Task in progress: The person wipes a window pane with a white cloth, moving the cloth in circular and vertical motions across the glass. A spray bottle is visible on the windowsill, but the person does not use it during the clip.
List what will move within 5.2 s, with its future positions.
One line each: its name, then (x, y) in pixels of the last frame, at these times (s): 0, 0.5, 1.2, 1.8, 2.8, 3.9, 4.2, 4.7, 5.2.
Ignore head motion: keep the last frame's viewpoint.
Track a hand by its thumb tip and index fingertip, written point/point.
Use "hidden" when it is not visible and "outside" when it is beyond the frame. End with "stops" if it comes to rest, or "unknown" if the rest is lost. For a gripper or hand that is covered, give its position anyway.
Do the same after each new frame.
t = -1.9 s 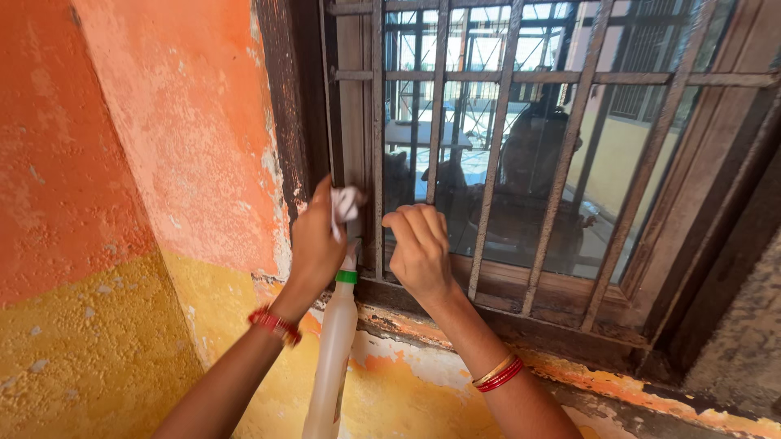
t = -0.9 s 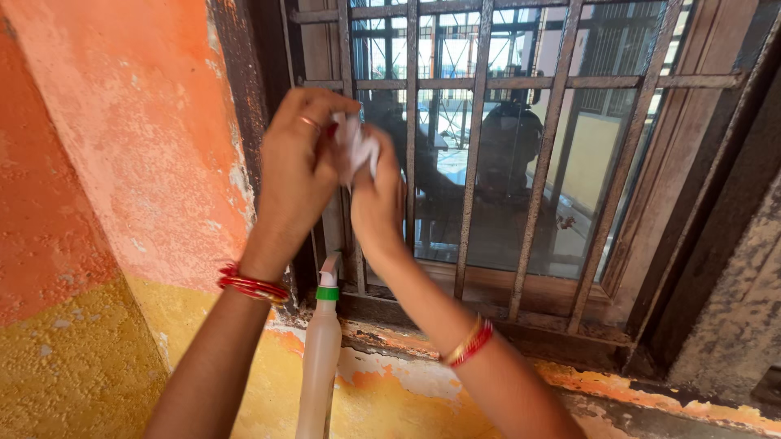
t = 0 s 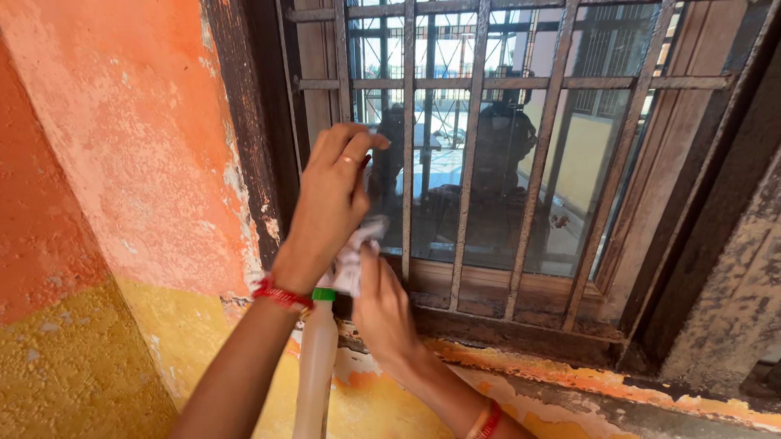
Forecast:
white cloth: (360, 252) (403, 235) (407, 170) (374, 267) (442, 220) (446, 299) (445, 306) (437, 318) (512, 188)
left hand: (352, 169)/(382, 141) (364, 170)/(385, 147) (363, 168)/(373, 150) (359, 174)/(376, 152) (409, 181)/(406, 152) (422, 210)/(446, 180) (423, 210)/(444, 184) (425, 212)/(444, 190) (461, 212)/(470, 173)
right hand: (363, 280)/(359, 248) (403, 261)/(412, 213) (394, 174)/(401, 158) (389, 287)/(381, 259) (451, 247)/(466, 188) (463, 313)/(458, 287) (456, 320)/(455, 289) (434, 345)/(422, 319) (519, 204)/(524, 167)

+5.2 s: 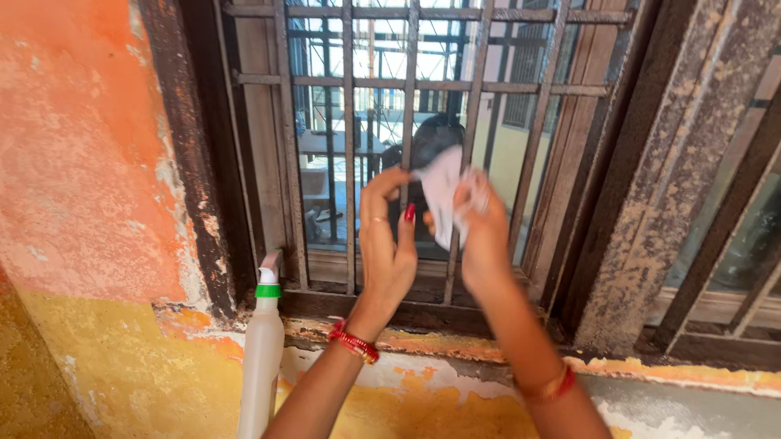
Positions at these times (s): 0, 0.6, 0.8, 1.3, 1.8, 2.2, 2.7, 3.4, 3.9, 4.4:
white cloth: (444, 191) (446, 253) (448, 252) (450, 229) (451, 239) (406, 121) (392, 277) (386, 342) (333, 200) (349, 161)
left hand: (399, 213)/(405, 177) (402, 211)/(401, 173) (402, 210)/(400, 172) (402, 210)/(399, 170) (400, 218)/(400, 175) (373, 261)/(373, 232) (369, 303)/(375, 269) (377, 336)/(375, 300) (342, 217)/(323, 202) (361, 163)/(362, 151)
right hand: (451, 205)/(454, 173) (455, 248)/(446, 244) (452, 239)/(446, 243) (451, 222)/(450, 209) (450, 247)/(462, 216) (413, 92)/(407, 109) (391, 294)/(407, 257) (382, 336)/(371, 287) (415, 230)/(399, 225) (420, 245)/(401, 231)

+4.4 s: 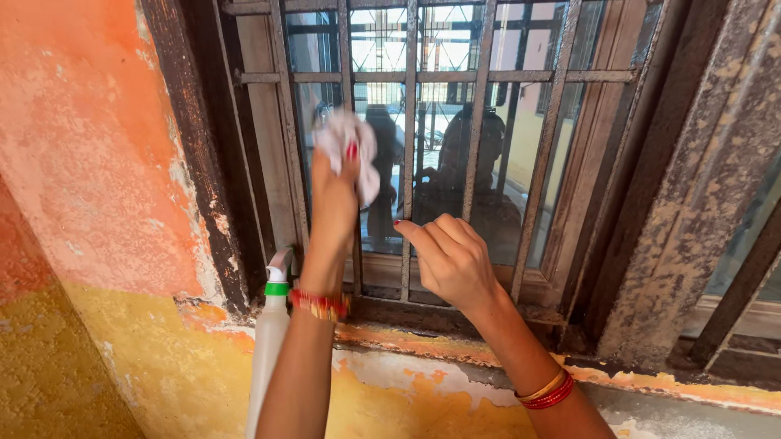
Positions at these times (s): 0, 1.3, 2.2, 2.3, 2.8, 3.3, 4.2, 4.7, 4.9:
white cloth: (349, 149) (399, 325) (462, 232) (453, 213) (450, 219) (461, 299) (419, 300) (435, 301) (450, 301)
left hand: (361, 151)/(362, 139) (388, 354)/(396, 306) (425, 232)/(428, 201) (423, 236)/(431, 206) (421, 247)/(438, 223) (432, 260)/(450, 244) (403, 246)/(412, 245) (425, 277)/(438, 258) (446, 314)/(447, 271)
right hand: (421, 237)/(401, 223) (418, 243)/(404, 233) (443, 244)/(481, 209) (447, 197)/(447, 199) (456, 217)/(467, 193) (472, 311)/(469, 283) (442, 318)/(426, 280) (446, 313)/(433, 286) (470, 311)/(463, 295)

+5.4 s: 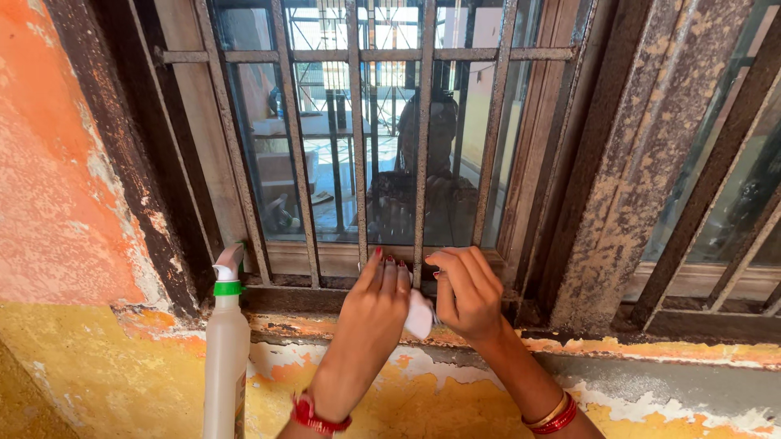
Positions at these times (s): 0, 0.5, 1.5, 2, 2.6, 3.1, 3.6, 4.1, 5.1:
white cloth: (417, 313) (418, 317) (346, 79) (364, 227) (342, 236) (438, 200) (405, 179) (401, 205) (404, 275)
left hand: (392, 298)/(396, 265) (396, 301)/(397, 275) (354, 76)/(367, 77) (368, 227)/(374, 225) (328, 266)/(318, 203) (373, 238)/(370, 213) (372, 241)/(370, 216) (359, 236)/(349, 212) (362, 230)/(355, 204)
right hand: (447, 265)/(436, 258) (449, 268)/(435, 263) (449, 268)/(437, 268) (437, 259)/(428, 249) (347, 250)/(341, 240) (421, 244)/(443, 221) (422, 179)/(421, 150) (409, 191)/(399, 189) (420, 297)/(405, 280)

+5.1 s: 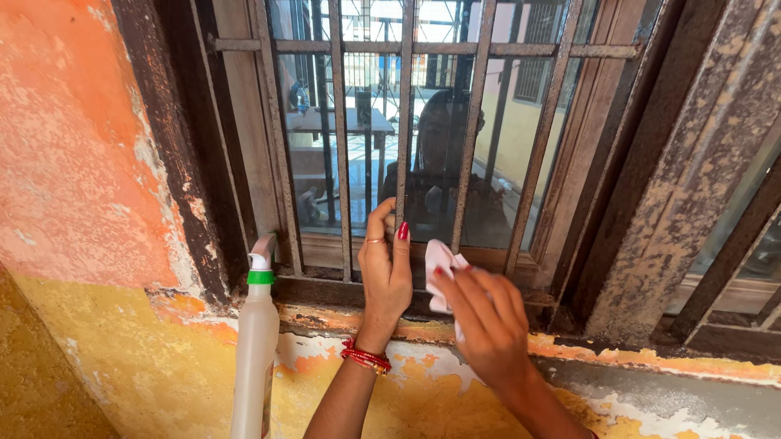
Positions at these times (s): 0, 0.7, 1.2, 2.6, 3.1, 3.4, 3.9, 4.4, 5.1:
white cloth: (443, 273) (510, 205) (512, 196) (446, 348) (362, 198) (376, 171) (418, 236) (426, 128) (429, 177)
left hand: (403, 225)/(397, 198) (443, 247)/(466, 204) (454, 229)/(482, 200) (457, 341)/(452, 274) (370, 225)/(358, 163) (385, 200)/(383, 144) (400, 221)/(424, 211) (396, 124)/(409, 96) (408, 165)/(423, 150)
right hand: (458, 297)/(445, 279) (515, 208)/(521, 174) (520, 196)/(514, 177) (464, 318)/(459, 280) (456, 223)/(442, 202) (460, 213)/(455, 208) (467, 222)/(467, 223) stops

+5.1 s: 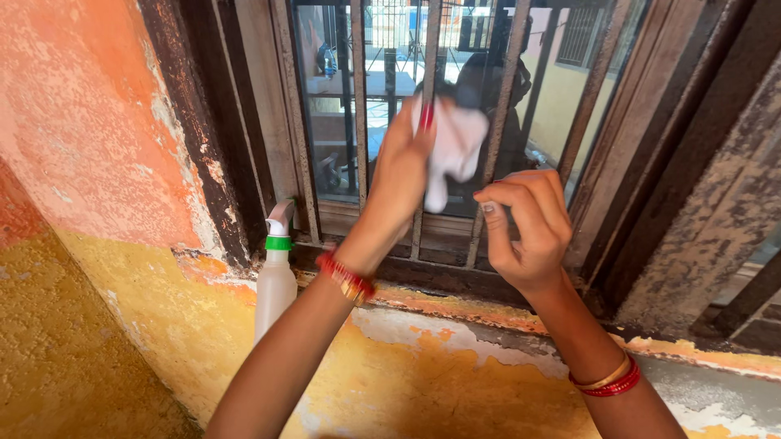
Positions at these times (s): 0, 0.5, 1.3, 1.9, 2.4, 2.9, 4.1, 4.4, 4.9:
white cloth: (451, 144) (439, 236) (408, 135) (435, 127) (410, 84) (399, 84) (418, 221) (491, 137) (489, 66)
left hand: (429, 131)/(447, 114) (422, 213)/(437, 207) (404, 185)/(404, 127) (416, 184)/(412, 160) (416, 184)/(389, 147) (398, 188)/(384, 149) (403, 208)/(408, 183) (420, 198)/(430, 187) (429, 199)/(438, 191)
right hand: (486, 193)/(484, 193) (484, 196)/(482, 196) (450, 192)/(444, 163) (474, 156)/(459, 123) (433, 133)/(435, 90) (420, 43)/(395, 32) (431, 239)/(418, 199) (510, 139)/(515, 92) (532, 14)/(493, 40)

